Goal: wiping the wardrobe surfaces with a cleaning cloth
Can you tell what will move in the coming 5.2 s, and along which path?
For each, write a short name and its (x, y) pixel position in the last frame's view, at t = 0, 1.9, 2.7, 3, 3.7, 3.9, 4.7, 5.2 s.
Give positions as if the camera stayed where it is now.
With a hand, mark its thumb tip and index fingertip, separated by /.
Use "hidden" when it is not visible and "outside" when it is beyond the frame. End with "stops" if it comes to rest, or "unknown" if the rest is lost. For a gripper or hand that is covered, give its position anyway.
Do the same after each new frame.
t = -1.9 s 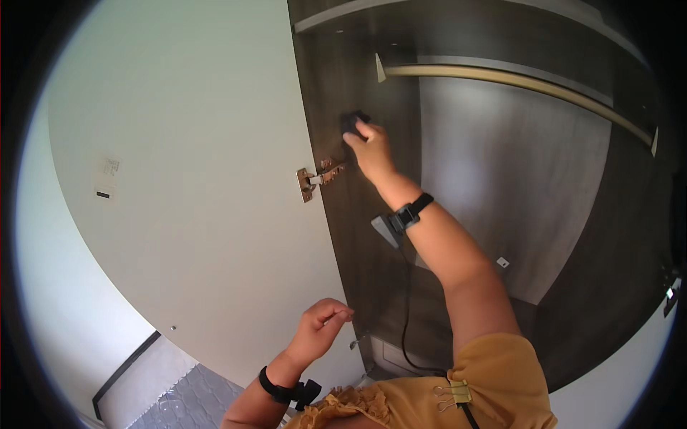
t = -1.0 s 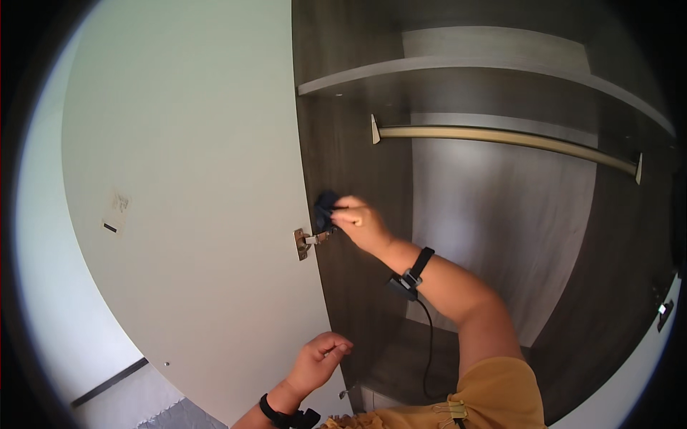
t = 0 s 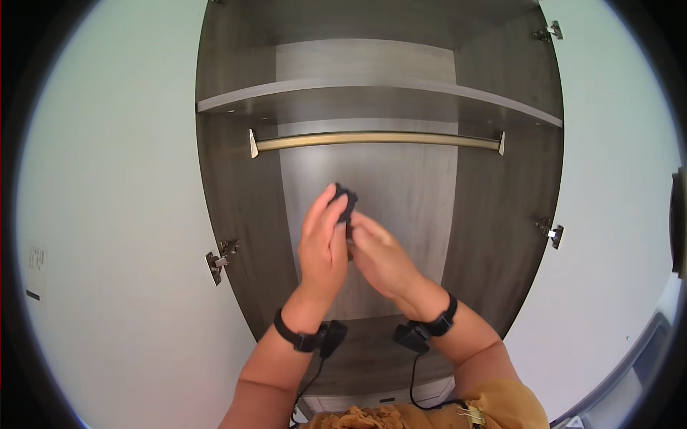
dark cleaning cloth: (345, 203) (552, 166) (523, 45) (518, 32) (557, 100) (540, 52) (576, 105) (541, 106)
left hand: (338, 224)/(342, 199) (546, 173)/(555, 159) (514, 117)/(507, 104) (507, 121)/(505, 109) (509, 123)/(504, 108) (512, 122)/(507, 108) (509, 117)/(505, 105) (500, 143)/(503, 132)
right hand: (347, 236)/(327, 220) (538, 197)/(552, 168) (542, 48)/(524, 31) (525, 34)/(513, 24) (556, 100)/(542, 98) (537, 52)/(529, 44) (564, 95)/(556, 102) (528, 97)/(520, 94)

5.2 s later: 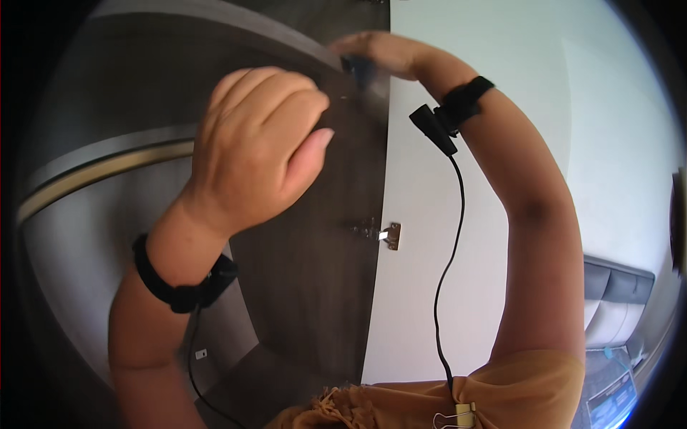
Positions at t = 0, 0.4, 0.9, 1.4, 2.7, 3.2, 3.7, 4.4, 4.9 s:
dark cleaning cloth: (361, 70) (283, 42) (356, 103) (336, 112) (125, 109) (252, 112) (196, 106) (240, 95) (328, 89)
left hand: (309, 128)/(321, 103) (290, 209)/(289, 202) (314, 271)/(311, 263) (302, 299)/(300, 298) (105, 107)/(82, 109) (242, 107)/(242, 110) (185, 106)/(190, 108) (247, 94)/(216, 97) (299, 91)/(302, 76)
right hand: (344, 56)/(325, 56) (298, 97)/(261, 87) (372, 107)/(353, 105) (347, 117)/(328, 106) outside/(283, 2) outside outside/(304, 2) outside outside/(292, 3)

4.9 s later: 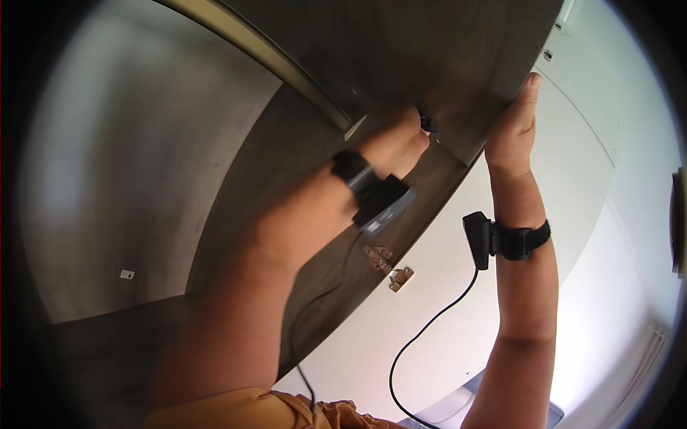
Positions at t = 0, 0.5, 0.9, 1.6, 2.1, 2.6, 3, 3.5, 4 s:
dark cleaning cloth: (426, 123) outside hidden hidden hidden (342, 27) hidden hidden (346, 52)
right hand: (534, 74)/(489, 51) (515, 63)/(475, 83) (524, 68)/(477, 62) (526, 84)/(485, 72) (526, 79)/(487, 72) (532, 78)/(485, 66) (552, 59)/(550, 38) (521, 29)/(559, 30) (525, 39)/(558, 34)

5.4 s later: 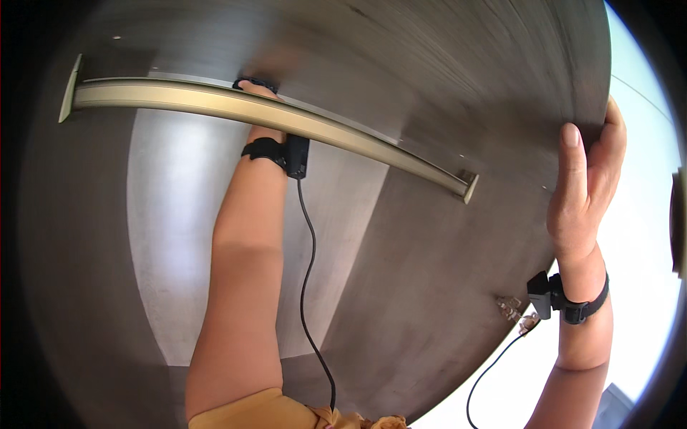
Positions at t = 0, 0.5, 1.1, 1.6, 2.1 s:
dark cleaning cloth: (255, 85) (390, 130) (351, 106) (169, 52) (169, 43)
left hand: (240, 84)/(254, 81) (377, 123)/(391, 127) (339, 104)/(350, 107) (153, 51)/(180, 49) (183, 39)/(145, 47)
right hand: (568, 123)/(589, 87) (564, 129)/(587, 80) (567, 130)/(582, 86) (574, 115)/(579, 82) (591, 128)/(595, 99)

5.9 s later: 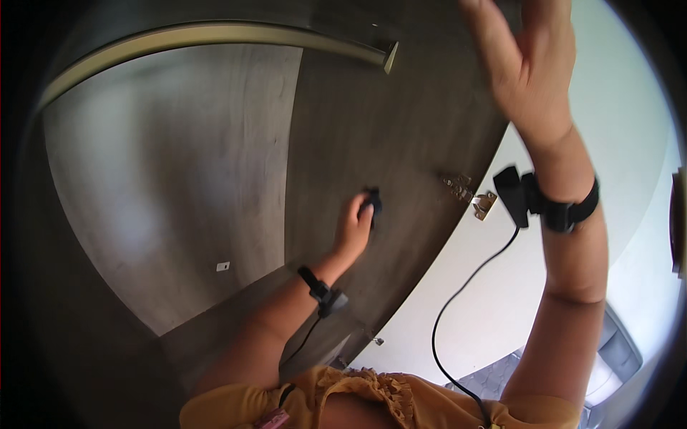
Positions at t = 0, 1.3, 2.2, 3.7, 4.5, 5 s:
dark cleaning cloth: (371, 206) (302, 66) (355, 271) (469, 322) (526, 308) (535, 95)
left hand: (369, 207)/(365, 196) (307, 69)/(299, 61) (350, 263)/(358, 258) (463, 330)/(476, 329) (517, 321)/(529, 319) (543, 113)/(545, 88)

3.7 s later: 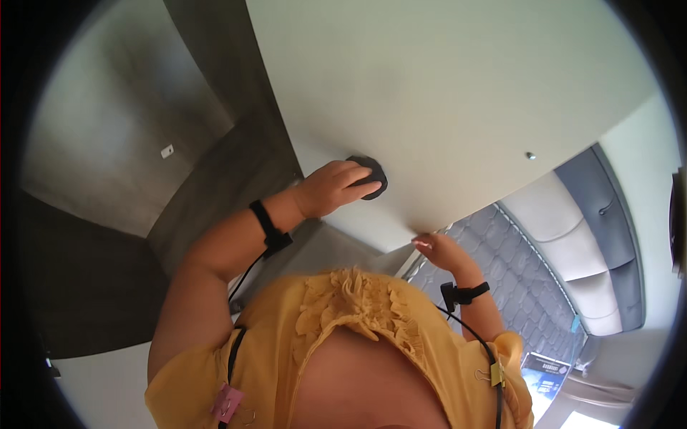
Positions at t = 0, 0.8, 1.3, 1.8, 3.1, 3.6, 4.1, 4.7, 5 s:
dark cleaning cloth: (369, 177) (461, 170) hidden outside hidden hidden hidden hidden hidden
left hand: (363, 189)/(379, 189) (441, 190)/(465, 193) unknown
right hand: (420, 247)/(418, 243) (495, 209)/(501, 195) unknown

